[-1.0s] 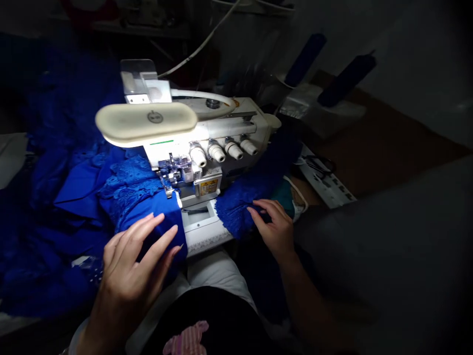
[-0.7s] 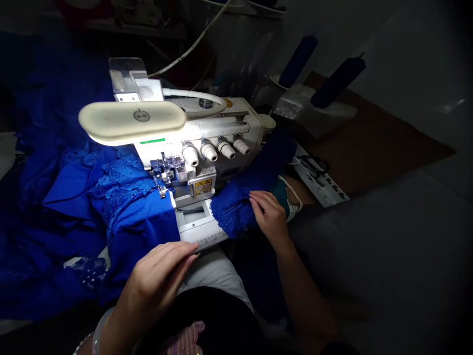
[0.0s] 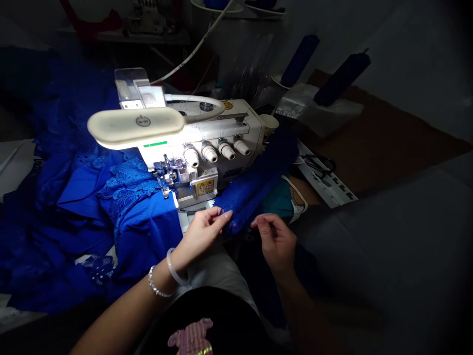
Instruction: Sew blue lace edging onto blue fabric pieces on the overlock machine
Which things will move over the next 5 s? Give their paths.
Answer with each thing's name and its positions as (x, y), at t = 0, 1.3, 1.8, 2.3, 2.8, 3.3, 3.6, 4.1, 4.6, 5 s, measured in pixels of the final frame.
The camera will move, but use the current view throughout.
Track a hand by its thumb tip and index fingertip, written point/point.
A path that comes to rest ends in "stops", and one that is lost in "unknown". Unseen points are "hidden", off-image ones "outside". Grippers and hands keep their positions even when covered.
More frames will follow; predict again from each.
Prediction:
blue fabric garment piece: (148, 232) (148, 232) (148, 232) (155, 264) (160, 261) (132, 245) (142, 259) (138, 225) (143, 223) (153, 253)
blue lace strip: (248, 194) (142, 274) (152, 231) (161, 228) (165, 231) (156, 226) (149, 260) (153, 224) (157, 258) (151, 243)
left hand: (235, 212)/(232, 223) (147, 247)/(156, 240) (152, 195)/(152, 189) (155, 218)/(165, 204) (171, 216)/(172, 195) (125, 197)/(122, 185) (154, 242)/(173, 226) (158, 258)/(175, 245) (148, 243)/(169, 231) (141, 240)/(160, 223)
right hand: (254, 217)/(252, 221) (166, 281)/(160, 283) (166, 242)/(168, 249) (167, 247)/(173, 254) (167, 251)/(172, 252) (162, 260)/(163, 265) (162, 290)/(163, 298) (157, 256)/(153, 233) unknown

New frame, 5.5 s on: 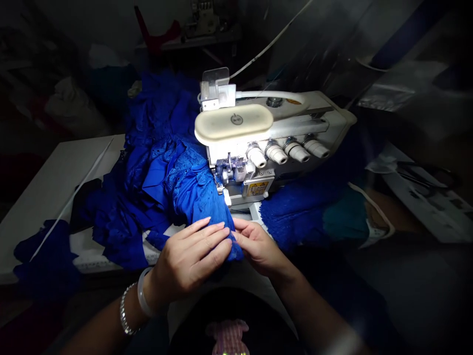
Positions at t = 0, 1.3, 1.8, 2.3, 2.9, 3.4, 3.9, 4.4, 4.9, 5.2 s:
blue fabric garment piece: (203, 212) (219, 244) (199, 224) (203, 209) (201, 235) (203, 222) (213, 251) (208, 249) (207, 256) (205, 224)
blue lace strip: (220, 217) (199, 203) (220, 234) (222, 219) (209, 214) (219, 227) (214, 206) (218, 209) (221, 219) (225, 225)
left hand: (216, 255)/(232, 244) (196, 207)/(209, 194) (224, 301)/(234, 295) (223, 260)/(232, 256) (203, 207)/(213, 208) (210, 236)/(223, 227) (200, 202)/(209, 201) (206, 215)/(222, 209) (218, 246)/(232, 238) (218, 261)/(233, 252)
right hand: (225, 232)/(211, 224) (224, 241)/(217, 235) (224, 245)/(211, 240) (219, 240)/(206, 236) (203, 254)/(205, 258) (216, 254)/(209, 246) (228, 264)/(214, 255) (218, 245)/(212, 245) (219, 248)/(210, 235) (223, 262)/(211, 237)

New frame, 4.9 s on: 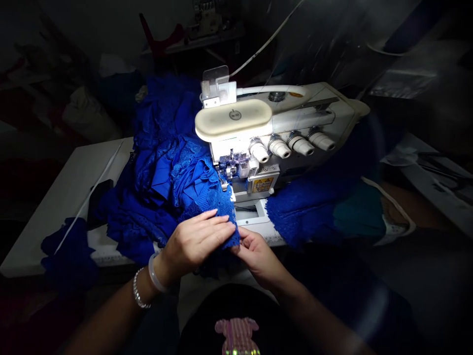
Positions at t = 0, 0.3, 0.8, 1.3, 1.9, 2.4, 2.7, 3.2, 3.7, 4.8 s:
blue fabric garment piece: (212, 251) (210, 221) (215, 249) (208, 239) (199, 220) (242, 241) (241, 249) (233, 249) (225, 255) (238, 233)
blue lace strip: (225, 215) (229, 221) (221, 203) (211, 190) (195, 195) (242, 223) (239, 224) (240, 226) (220, 221) (224, 192)
left hand: (222, 241)/(237, 233) (223, 256)/(237, 248) (214, 228)/(227, 220) (207, 203)/(219, 191) (197, 222)/(208, 208) (226, 256)/(223, 224) (199, 233)/(206, 227) (204, 234)/(207, 230) (191, 207)/(187, 223) (169, 186)/(168, 193)
right hand: (224, 244)/(215, 231) (227, 257)/(217, 233) (224, 246)/(216, 225) (210, 235)/(201, 221) (214, 218)/(208, 215) (252, 204)/(248, 205) (264, 210)/(262, 199) (267, 213)/(268, 216) (256, 216)/(261, 229) (287, 183)/(290, 184)

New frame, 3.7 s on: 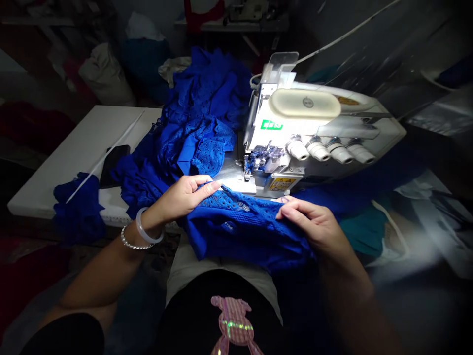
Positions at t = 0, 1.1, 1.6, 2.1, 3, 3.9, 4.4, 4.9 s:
blue fabric garment piece: (244, 235) (256, 219) (265, 213) (280, 210) (226, 221) (235, 200) (263, 214) (261, 216)
blue lace strip: (244, 204) (252, 179) (265, 180) (286, 178) (233, 174) (255, 174) (277, 181) (262, 182)
left hand: (221, 184)/(212, 198) (201, 160)/(196, 167) (200, 172)/(189, 169) (208, 143)/(204, 149) (175, 117)/(178, 121) (219, 137)/(218, 139) (221, 157)/(212, 153) (209, 178)/(209, 173)
right hand: (280, 207)/(279, 220) (316, 184)/(316, 186) (335, 184)/(337, 186) (361, 192)/(358, 196) (313, 221)/(324, 219) (301, 198)/(307, 202) unknown

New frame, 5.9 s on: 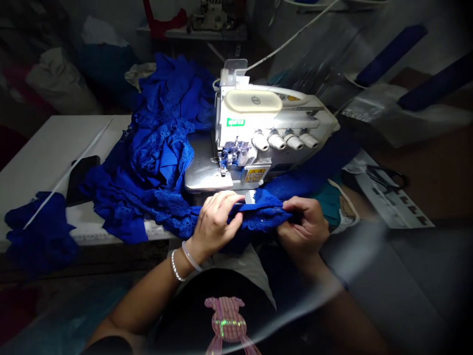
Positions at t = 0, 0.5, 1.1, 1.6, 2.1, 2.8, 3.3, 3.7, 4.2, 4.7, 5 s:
blue fabric garment piece: (255, 222) (262, 224) (243, 229) (226, 233) (227, 232) (220, 233) (220, 234) (220, 236) (222, 247) (195, 245) (225, 254)
blue lace strip: (259, 217) (264, 215) hidden hidden hidden hidden hidden hidden hidden (192, 235) (200, 241)
black scissors: (385, 179) (385, 179) (385, 179) (345, 220) (300, 265) (261, 254) (261, 254) (258, 253) (253, 235) (263, 233) (247, 227)
left hand: (241, 211)/(246, 199) (231, 214)/(238, 206) (236, 219)/(234, 223) (230, 219)/(233, 223) (229, 215)/(233, 219) (226, 215)/(228, 224) (227, 216)/(231, 225) (229, 218)/(234, 227) (229, 230)/(230, 241) (144, 212)/(145, 225) (221, 241)/(221, 229)
right hand: (280, 210)/(280, 209) (277, 224)/(285, 226) (327, 189)/(327, 191) unknown

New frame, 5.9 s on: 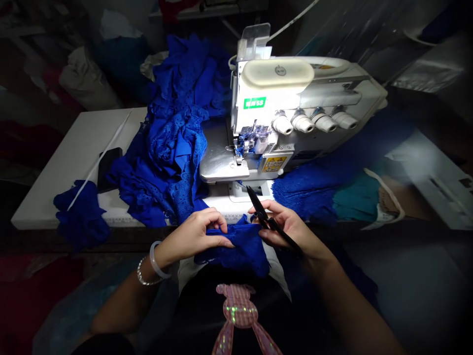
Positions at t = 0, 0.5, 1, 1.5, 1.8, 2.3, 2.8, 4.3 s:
blue fabric garment piece: (238, 248) (239, 245) (217, 242) (221, 241) (220, 242) (221, 248) (227, 246) (228, 238)
blue lace strip: (248, 251) (250, 252) (244, 248) (237, 244) (238, 244) (241, 246) (245, 248) (241, 240)
black scissors: (270, 221) (273, 226) (279, 255) (273, 254) (269, 249) (262, 247) (270, 233) (270, 233)
left hand: (235, 245)/(225, 236) (236, 239)/(222, 236) (231, 228)/(232, 226) (232, 224)/(234, 225) (232, 225)/(236, 226) (237, 232)/(238, 234) (237, 225)/(234, 227) (231, 214)/(235, 220)
right hand: (255, 232)/(250, 214) (255, 233)/(255, 212) (268, 267)/(253, 246) (257, 260)/(254, 252) (257, 258)/(253, 244) (251, 256)/(249, 235) (259, 242)/(254, 222) (273, 236)/(264, 224)

